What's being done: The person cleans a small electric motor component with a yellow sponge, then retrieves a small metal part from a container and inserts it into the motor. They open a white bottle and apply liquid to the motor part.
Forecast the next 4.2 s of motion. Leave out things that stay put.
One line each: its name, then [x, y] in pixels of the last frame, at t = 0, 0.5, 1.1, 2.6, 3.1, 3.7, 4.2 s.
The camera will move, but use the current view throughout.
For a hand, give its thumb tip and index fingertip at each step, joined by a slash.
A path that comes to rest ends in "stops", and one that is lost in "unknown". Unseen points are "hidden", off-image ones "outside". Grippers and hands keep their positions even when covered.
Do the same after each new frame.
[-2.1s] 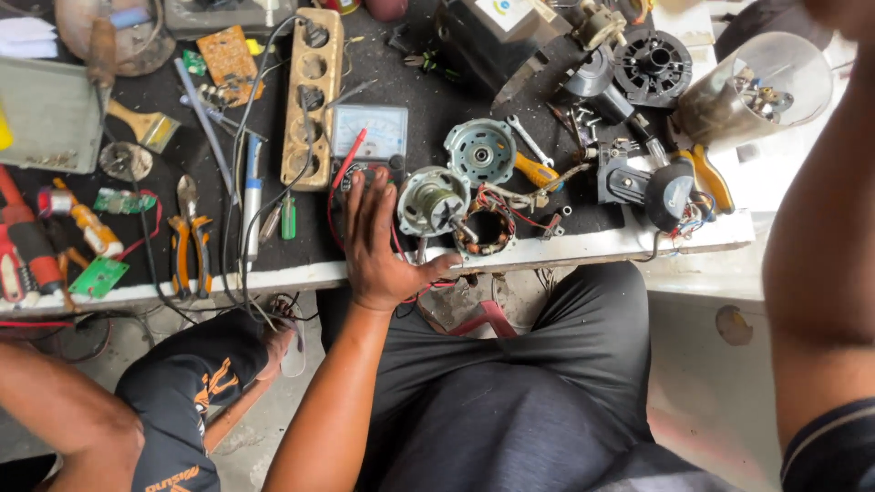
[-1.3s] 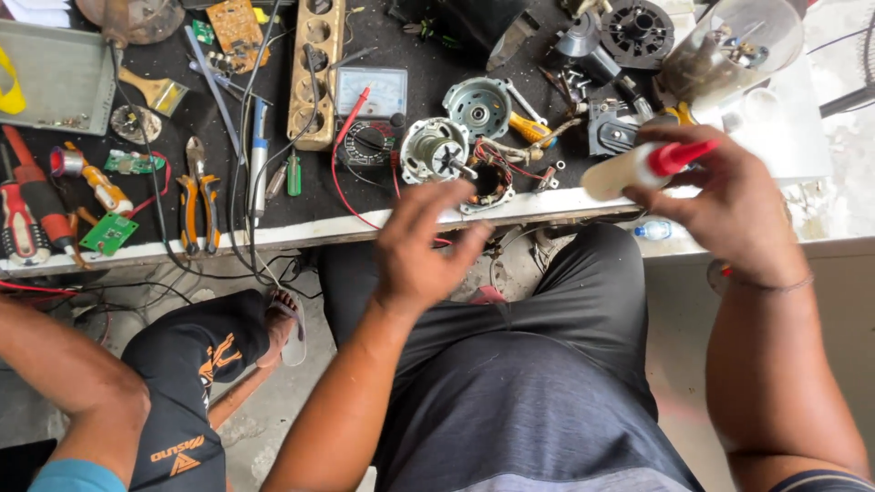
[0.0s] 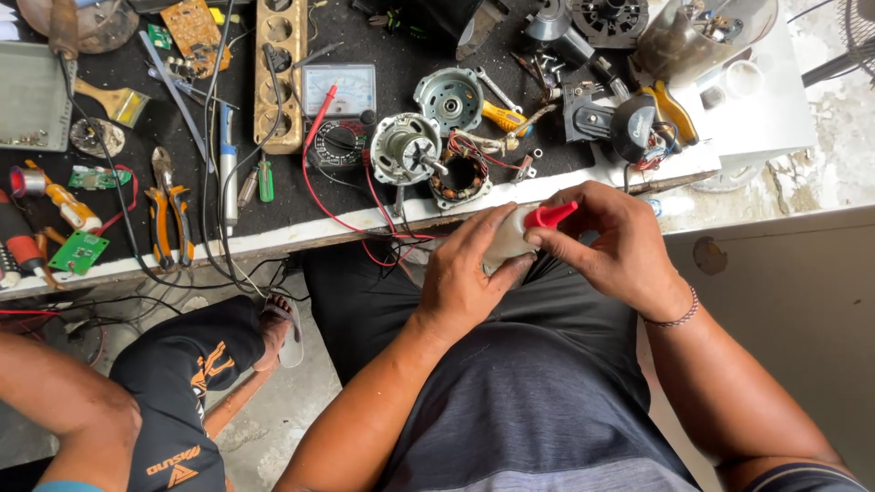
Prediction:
white plastic bottle: [509, 235] [513, 238] [518, 238] [513, 237] [384, 235] [335, 191] [315, 198]
red nozzle cap: [550, 216] [554, 220] [555, 220] [619, 174] [558, 166] stops
left hand: [529, 257]/[515, 204] [531, 260]/[518, 207] [535, 261]/[523, 207] [526, 257]/[511, 212] [412, 254]/[372, 215] [352, 205]/[317, 174] [334, 208]/[295, 182]
right hand: [535, 241]/[544, 206] [539, 244]/[541, 200] [547, 251]/[540, 202] [593, 197]/[612, 152] [557, 177]/[553, 155] [566, 172]/[561, 144] [583, 171]/[590, 146]

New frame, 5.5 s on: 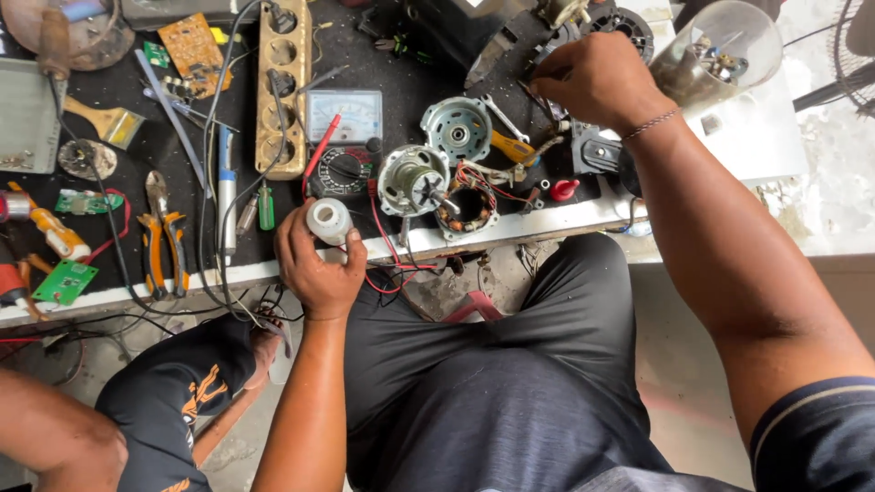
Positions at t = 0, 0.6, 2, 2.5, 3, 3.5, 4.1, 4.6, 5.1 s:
white plastic bottle: [330, 221] [326, 217] [327, 218] [327, 220] [328, 220] [327, 221] [376, 251] [399, 266] [411, 271]
clear-handled tester screwdriver: [539, 101] hidden hidden [535, 93] [522, 86] [557, 108] [579, 174] [584, 224] [579, 273]
left hand: [348, 229]/[310, 203] [345, 227]/[306, 201] [346, 228]/[307, 201] [347, 229]/[308, 202] [349, 229]/[310, 204] [346, 229]/[309, 205] [381, 264]/[359, 226] [398, 282]/[386, 238] [405, 286]/[403, 243]
right hand: [536, 82]/[538, 79] [533, 80]/[532, 92] [512, 76]/[505, 72] [512, 58]/[501, 52] [543, 59]/[538, 58] [574, 61]/[578, 29] [593, 209]/[574, 174] [596, 256]/[625, 217] [599, 302]/[644, 267]

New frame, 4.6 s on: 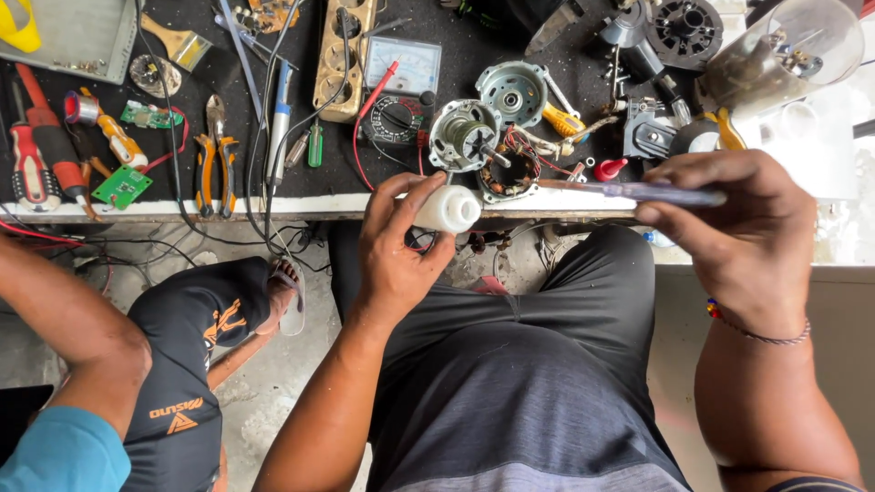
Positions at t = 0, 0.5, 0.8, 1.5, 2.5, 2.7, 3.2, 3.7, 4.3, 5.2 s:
white plastic bottle: [446, 209] [458, 215] [454, 210] [467, 218] [417, 200] [413, 200] [412, 197] [374, 164] [389, 170] [389, 171]
clear-handled tester screwdriver: [636, 191] [629, 231] [575, 261] [516, 244] [560, 134] [557, 134] [565, 134] [620, 126] [631, 126] [586, 73]
left hand: [441, 227]/[440, 178] [448, 230]/[457, 182] [459, 217]/[456, 181] [451, 228]/[479, 189] [414, 220]/[412, 172] [410, 220]/[406, 172] [412, 214]/[404, 168] [395, 182]/[364, 149] [404, 190]/[376, 145] [397, 224]/[372, 197]
right hand: [646, 220]/[683, 183] [651, 254]/[704, 222] [622, 302]/[645, 282] [525, 267]/[519, 246] [589, 130]/[611, 95] [583, 129]/[604, 94] [591, 131]/[613, 95] [654, 123]/[679, 94] [663, 123]/[689, 96] [587, 83]/[598, 80]

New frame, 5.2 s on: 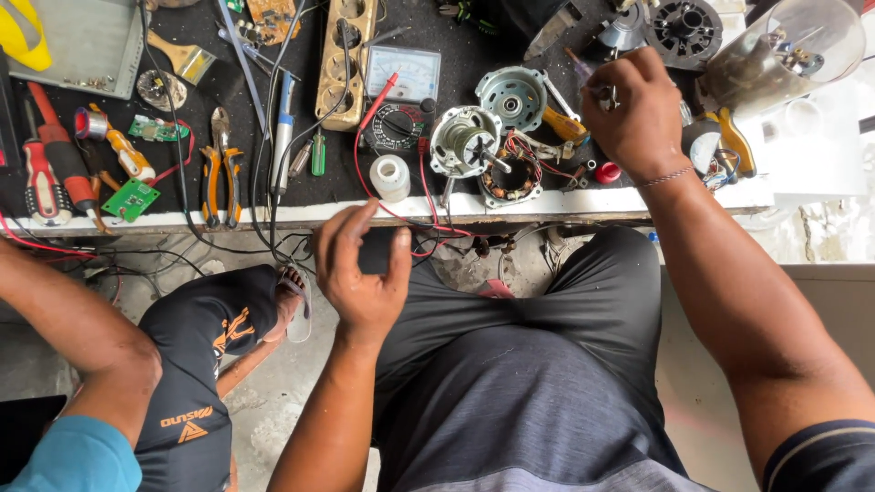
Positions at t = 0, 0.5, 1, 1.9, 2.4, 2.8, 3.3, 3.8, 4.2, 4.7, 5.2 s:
clear-handled tester screwdriver: [585, 75] [577, 87] [661, 85] [725, 52] [660, 52] [675, 61] stops
small metal washer: [591, 164] [591, 164] [591, 164] [591, 164] [591, 164] [591, 164] [596, 157] [602, 149] [517, 174] [499, 166] [493, 161]
left hand: [400, 230]/[374, 204] [466, 246]/[461, 225] [468, 255]/[464, 238] [470, 257]/[467, 238] [492, 234]/[489, 213] [484, 230]/[478, 209] [491, 237]/[484, 215] [482, 226]/[472, 202] stops
right hand: [587, 86]/[598, 82] [569, 102]/[574, 93] [669, 98]/[688, 100] [737, 65]/[758, 62] [663, 67]/[680, 71] [631, 164]/[638, 150] [597, 173]/[594, 163] [595, 163]/[605, 144] [511, 186]/[517, 170] [499, 176]/[500, 163] [489, 168]/[496, 153]

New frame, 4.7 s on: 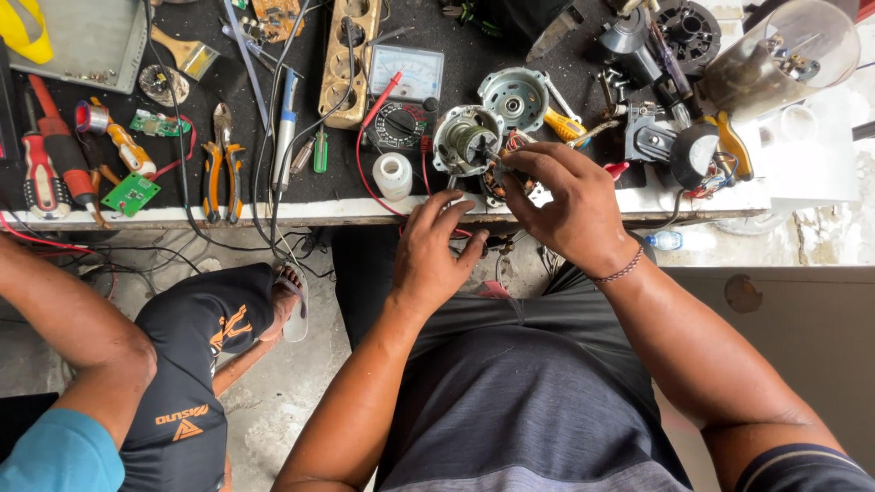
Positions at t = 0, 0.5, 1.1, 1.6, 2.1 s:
left hand: [484, 232]/[473, 202] [483, 232]/[473, 203] [483, 231]/[472, 203] [481, 196]/[485, 166] [469, 175]/[484, 141]
right hand: [501, 175]/[503, 162] [491, 167]/[498, 152] [487, 165]/[491, 147] [486, 165]/[496, 146] [488, 169]/[501, 150]

